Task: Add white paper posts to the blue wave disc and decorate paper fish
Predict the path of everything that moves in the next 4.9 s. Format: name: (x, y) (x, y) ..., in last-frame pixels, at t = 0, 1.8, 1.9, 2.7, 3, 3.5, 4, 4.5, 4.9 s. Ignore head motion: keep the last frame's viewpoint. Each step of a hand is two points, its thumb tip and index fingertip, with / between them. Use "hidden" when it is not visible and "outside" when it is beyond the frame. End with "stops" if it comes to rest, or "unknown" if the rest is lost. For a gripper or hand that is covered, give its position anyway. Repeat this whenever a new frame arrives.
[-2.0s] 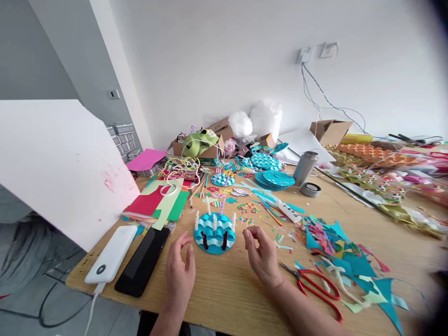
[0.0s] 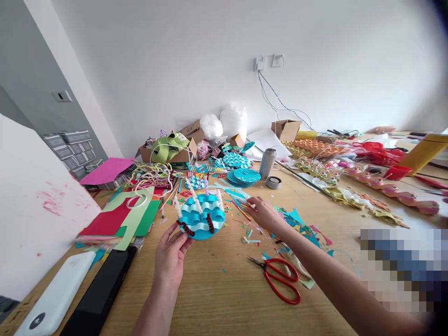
blue wave disc with paper posts: (202, 216) (248, 207) stops
orange paper fish: hidden hidden hidden hidden hidden (188, 214) (180, 231) (205, 253) (218, 259)
white glue bottle: (253, 204) (264, 196) stops
left hand: (186, 235)/(178, 224) (236, 217)/(229, 204) (231, 218)/(224, 204) (152, 220)/(147, 206) (154, 220)/(150, 206) (166, 220)/(165, 211) (175, 229)/(175, 216) (178, 229)/(178, 219) (167, 222)/(165, 214)
right hand: (244, 209)/(245, 207) (278, 185)/(277, 182) (276, 182)/(275, 179) (190, 209)/(192, 208) (184, 211)/(189, 209) (190, 211)/(190, 216) (176, 225)/(183, 228) (203, 251)/(208, 248) (200, 227)/(202, 223)

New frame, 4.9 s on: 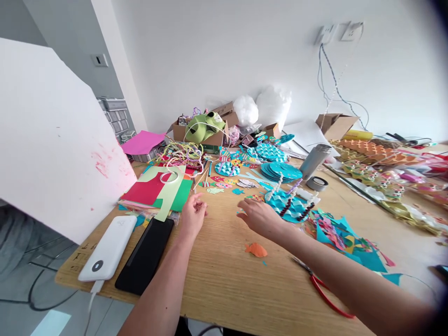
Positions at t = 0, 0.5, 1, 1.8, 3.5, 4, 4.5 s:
light green paper fish: (214, 190) (211, 190) (218, 213) (221, 249) (223, 245) stops
small blue paper fish: (238, 191) (238, 191) (238, 191) (238, 191) (235, 191) (242, 236) (238, 233)
left hand: (206, 203)/(203, 194) (203, 204)/(203, 194) (200, 202)/(198, 193) (226, 236)/(222, 233) (224, 232)/(224, 231) (223, 253)/(221, 240) (224, 240)/(222, 236)
right hand: (239, 214)/(240, 211) (219, 192)/(211, 190) (224, 209)/(215, 209) (255, 249)/(250, 239) (240, 192)/(233, 191) (243, 232)/(233, 232) (235, 214)/(229, 215)

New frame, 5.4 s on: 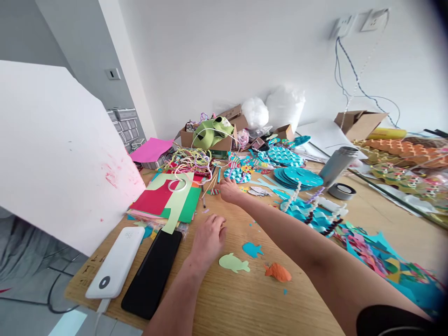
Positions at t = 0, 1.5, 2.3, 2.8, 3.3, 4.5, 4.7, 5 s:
dark green paper fish: hidden (214, 192) (231, 297) (234, 293) stops
pink paper fish: hidden hidden (234, 195) (234, 195) (232, 198) (229, 195) (233, 195) (253, 249)
left hand: (223, 228)/(227, 224) (213, 221)/(217, 221) (205, 215)/(206, 209) (208, 217)/(210, 211) (211, 219)/(215, 214) stops
right hand: (221, 191)/(215, 190) (220, 192)/(218, 192) (243, 301)/(238, 293) (237, 214)/(236, 212) (236, 200)/(233, 197) (230, 203)/(229, 203) (234, 196)/(233, 196) (245, 234)/(247, 243)

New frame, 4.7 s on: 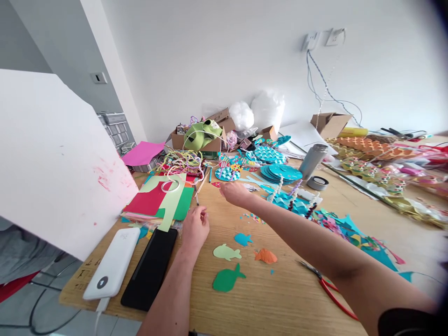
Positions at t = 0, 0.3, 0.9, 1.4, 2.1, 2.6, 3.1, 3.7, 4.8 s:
dark green paper fish: (227, 279) (227, 279) (227, 279) (226, 278) (228, 278) (220, 274) (219, 266) (215, 265) (215, 265)
pink paper fish: (223, 191) (242, 235) (260, 293) (253, 285) (257, 282) stops
left hand: (204, 215)/(207, 209) (205, 214)/(206, 209) (225, 251)/(229, 247) (232, 307)/(231, 285) (231, 274)/(229, 256) (223, 297)/(221, 275) (221, 287)/(219, 266) (217, 209)/(217, 198) (211, 214)/(214, 203)
right hand: (224, 192)/(224, 193) (235, 224)/(237, 232) (269, 289)/(261, 289) (265, 318)/(257, 295) (240, 262)/(237, 243) (234, 273)/(226, 251) (275, 283)/(261, 258) (237, 201)/(234, 197) (234, 192)/(228, 187)

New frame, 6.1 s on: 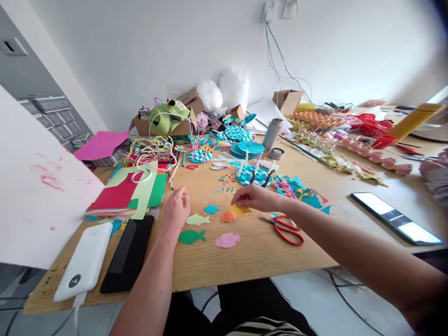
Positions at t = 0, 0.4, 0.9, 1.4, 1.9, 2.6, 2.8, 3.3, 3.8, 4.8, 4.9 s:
yellow paper fish: (239, 210) (254, 232) (250, 221) (236, 204) stops
red paper fish: (191, 167) (191, 167) (191, 167) (191, 167) (191, 167) (190, 166) (189, 166) (191, 191) (250, 225) (254, 231) (254, 231)
right hand: (236, 206)/(232, 206) (252, 227)/(243, 224) (250, 215)/(243, 212) (238, 201)/(234, 199) (206, 180)/(206, 178) (193, 167)/(193, 169) (192, 164)/(192, 166) (191, 186)/(190, 189) (250, 220)/(246, 220) (266, 220)/(264, 227) (274, 222)/(272, 227)

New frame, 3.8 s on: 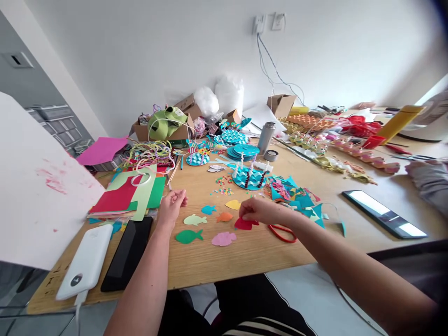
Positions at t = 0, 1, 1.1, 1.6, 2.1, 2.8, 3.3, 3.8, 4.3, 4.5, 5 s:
red-handled scissors: (282, 231) (282, 231) (282, 231) (279, 225) (281, 210) (269, 175) (267, 177) (262, 124) (233, 143) (232, 146) (238, 143)
thin white tape roll: (140, 179) (140, 179) (140, 179) (140, 179) (140, 179) (144, 175) (157, 165) (191, 162) (207, 173) (211, 174) (202, 165)
left hand: (186, 191)/(186, 194) (187, 192)/(184, 194) (186, 192)/(184, 194) (177, 188)/(176, 190) (137, 189)/(138, 187) (148, 170)/(144, 168) (145, 163)/(146, 163) (177, 167)/(180, 171) (194, 177)/(197, 183) (198, 173)/(205, 178) (212, 176)/(215, 175)
right hand: (245, 218)/(241, 219) (259, 218)/(258, 224) (268, 219)/(266, 225) (281, 224)/(269, 221) (277, 208)/(271, 195) (264, 181)/(260, 177) (261, 179)/(257, 177) (241, 141)/(234, 134) (215, 161)/(214, 146) (215, 162)/(212, 149) (221, 158)/(215, 144)

